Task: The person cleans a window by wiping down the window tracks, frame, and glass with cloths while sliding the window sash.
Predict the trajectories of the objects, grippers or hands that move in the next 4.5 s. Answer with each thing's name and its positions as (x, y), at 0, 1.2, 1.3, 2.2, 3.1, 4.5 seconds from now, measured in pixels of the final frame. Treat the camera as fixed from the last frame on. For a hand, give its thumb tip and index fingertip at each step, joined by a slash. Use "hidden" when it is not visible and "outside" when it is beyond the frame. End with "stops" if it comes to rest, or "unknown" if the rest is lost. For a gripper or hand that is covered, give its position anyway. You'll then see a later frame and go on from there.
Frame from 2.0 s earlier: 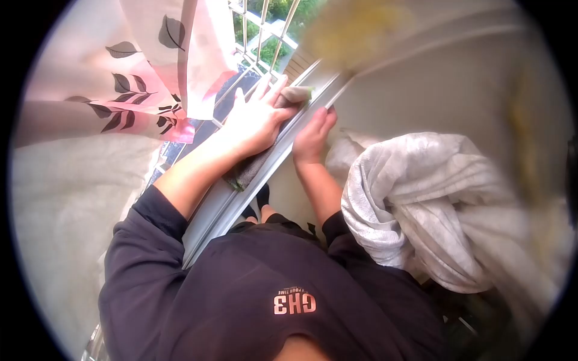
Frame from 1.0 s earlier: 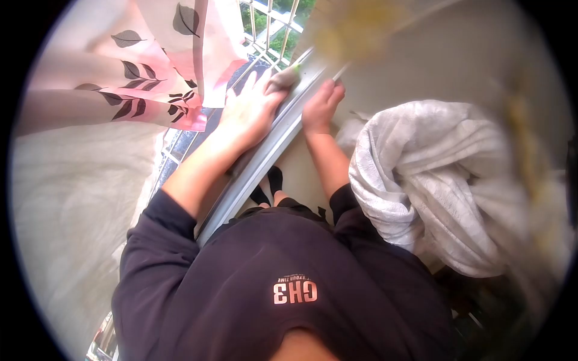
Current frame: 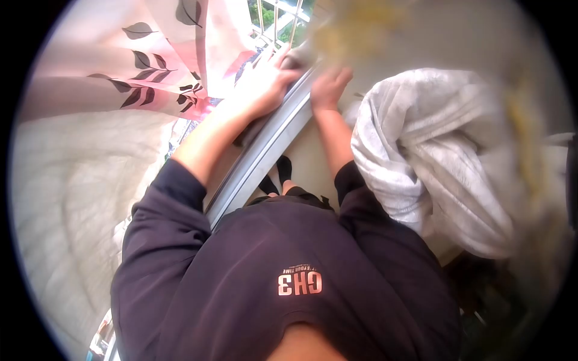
dark grey cloth with green trim: (266, 108) (266, 149) (266, 137) (322, 94) hidden (217, 130)
left hand: (284, 80)/(299, 71) (304, 105)/(319, 89) (304, 91)/(323, 77) (356, 55)/(364, 47) (345, 78)/(343, 72) (165, 127)/(169, 101)
right hand: (330, 63)/(338, 59) (349, 66)/(350, 61) (342, 65)/(343, 60) (350, 77)/(346, 70) (341, 70)/(348, 66) (271, 99)/(260, 95)

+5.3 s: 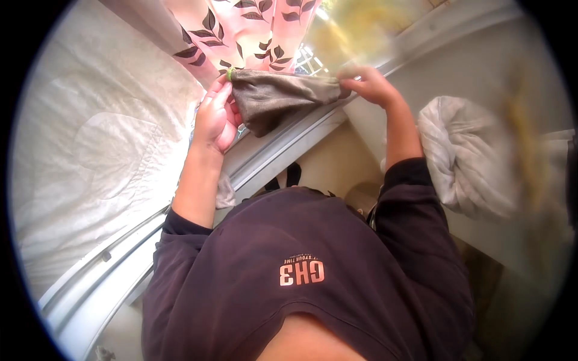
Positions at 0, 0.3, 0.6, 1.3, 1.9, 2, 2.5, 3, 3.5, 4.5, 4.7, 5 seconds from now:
dark grey cloth with green trim: (280, 97) (305, 89) (309, 112) (325, 120) (348, 95) (355, 91) (348, 66) (357, 57) (354, 57) (357, 54) (351, 58) (335, 66)
left hand: (227, 83)/(235, 72) (230, 84)/(241, 71) (252, 114)/(249, 98) (366, 94)/(365, 80) (376, 95)/(392, 62) (376, 87)/(396, 61) (387, 73)/(404, 57) (389, 71)/(406, 54) (392, 71)/(399, 60) (392, 71)/(399, 60) (393, 73)/(399, 62) (371, 84)/(389, 69)
right hand: (343, 82)/(338, 77) (358, 51)/(353, 51) (374, 58)/(373, 54) (392, 76)/(389, 70) (391, 72)/(387, 67) (391, 71)/(383, 68) (397, 67)/(383, 67) (398, 70)/(378, 67) (406, 72)/(383, 65) stops

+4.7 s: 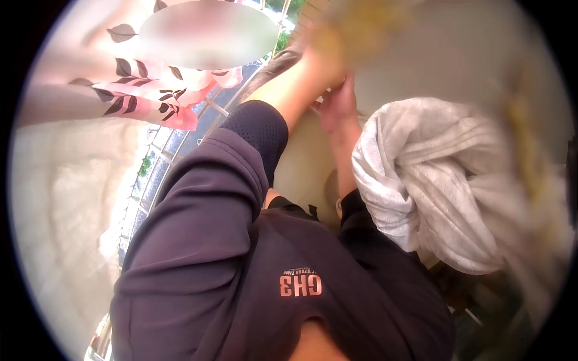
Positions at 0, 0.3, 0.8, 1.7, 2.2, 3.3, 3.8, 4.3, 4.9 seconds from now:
dark grey cloth with green trim: (278, 67) (253, 91) (246, 109) (278, 65) (279, 67) (281, 66) (277, 70) (273, 72) (277, 64)
left hand: (336, 71)/(343, 53) (305, 101)/(327, 72) (291, 126)/(313, 89) (338, 69)/(347, 44) (335, 72)/(342, 51) (337, 72)/(348, 52) (334, 70)/(344, 49) (318, 83)/(334, 60) (337, 63)/(345, 44)

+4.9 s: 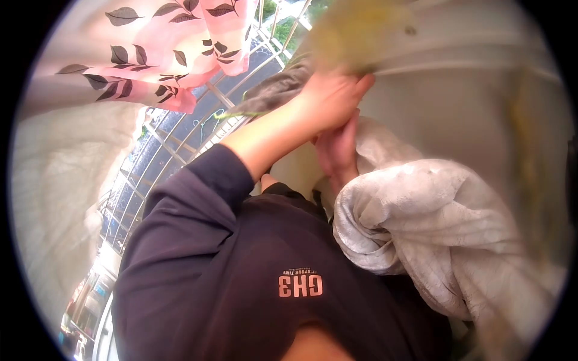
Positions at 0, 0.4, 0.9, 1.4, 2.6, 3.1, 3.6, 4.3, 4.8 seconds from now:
dark grey cloth with green trim: (282, 86) (275, 95) (283, 88) (270, 102) (282, 91) (208, 170) (243, 126) (295, 83) (241, 143)
left hand: (350, 98)/(365, 77) (319, 121)/(331, 104) (347, 99)/(358, 77) (312, 129)/(327, 107) (333, 116)/(347, 89) (223, 207)/(240, 189) (299, 137)/(326, 106) (342, 107)/(363, 80) (268, 172)/(287, 144)
right hand: (355, 108)/(324, 95) (359, 108)/(327, 90) (355, 110)/(323, 95) (366, 110)/(333, 92) (368, 112)/(333, 94) (364, 109)/(336, 92) (358, 110)/(332, 93) (366, 114)/(332, 98) (358, 114)/(340, 94)

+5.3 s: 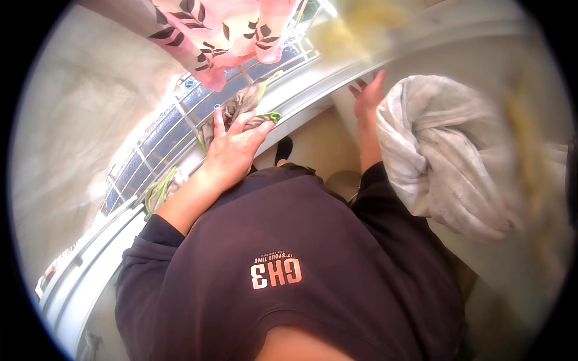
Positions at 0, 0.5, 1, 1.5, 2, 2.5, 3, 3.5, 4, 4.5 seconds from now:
dark grey cloth with green trim: (239, 110) (215, 127) (138, 150) (168, 145) (237, 108) (287, 88) (329, 67) (358, 57) (287, 62) (327, 70)
left hand: (249, 144)/(268, 122) (227, 148)/(238, 132) (107, 156)/(113, 121) (118, 157)/(132, 127) (225, 126)/(217, 108) (258, 131)/(262, 109) (260, 130)/(264, 114) (261, 126)/(261, 100) (264, 131)/(257, 99) (264, 130)/(264, 107)
right hand: (382, 70)/(374, 67) (309, 83)/(325, 58) (195, 123)/(197, 128) (201, 102)/(190, 97) (252, 94)/(254, 89) (328, 52)/(339, 50) (351, 44)/(362, 36) (372, 40)/(378, 36) (268, 94)/(290, 97) (355, 40)/(359, 45)

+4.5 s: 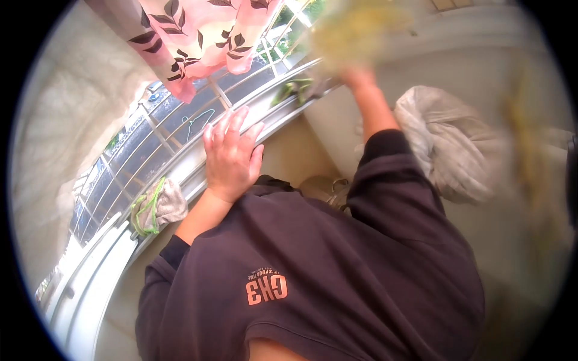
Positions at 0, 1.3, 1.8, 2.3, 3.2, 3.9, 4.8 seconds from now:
dark grey cloth with green trim: (309, 87) (338, 72) (278, 97) (265, 115) (178, 140) (182, 135) (141, 216)
light grey cloth with green trim: (159, 206) (159, 206) (159, 206) (159, 206) (139, 204) (197, 279) (239, 281)
left hand: (258, 148)/(260, 125) (260, 148)/(266, 125) (266, 156)/(265, 122) (210, 185)/(205, 161) (129, 233)/(127, 216) (179, 298)/(179, 281) (230, 298)/(229, 284)
right hand: (337, 58)/(340, 62) (363, 68)/(369, 72) (275, 123)/(283, 122) (288, 116)/(295, 112) (158, 135)/(166, 112) (149, 140)/(136, 129) (148, 223)/(147, 212)

